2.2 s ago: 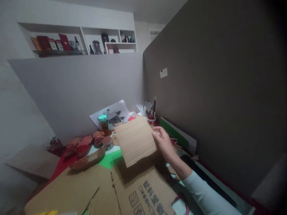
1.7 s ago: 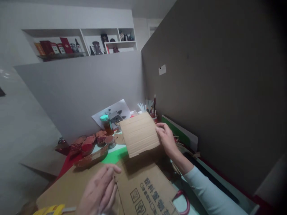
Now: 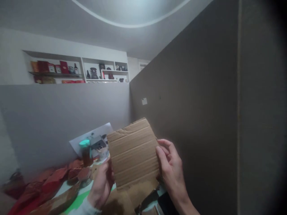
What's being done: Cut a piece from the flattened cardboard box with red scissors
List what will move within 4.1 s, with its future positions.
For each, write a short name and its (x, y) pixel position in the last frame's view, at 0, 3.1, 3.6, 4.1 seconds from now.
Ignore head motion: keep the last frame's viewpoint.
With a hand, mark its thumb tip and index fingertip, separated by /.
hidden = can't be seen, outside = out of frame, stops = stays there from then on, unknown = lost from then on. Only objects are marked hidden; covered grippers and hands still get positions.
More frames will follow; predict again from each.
small square cardboard piece: (134, 153) hidden (89, 200) outside

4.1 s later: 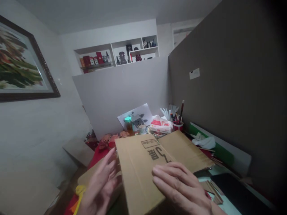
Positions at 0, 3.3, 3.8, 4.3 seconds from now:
small square cardboard piece: (144, 170) (154, 172) (157, 174) (159, 178)
left hand: (112, 156)/(118, 148) (148, 152)/(150, 147) (154, 150)/(149, 153) (155, 152)/(148, 147)
right hand: (170, 198)/(151, 181) (150, 159)/(144, 149) (154, 159)/(152, 155) (154, 159)/(152, 154)

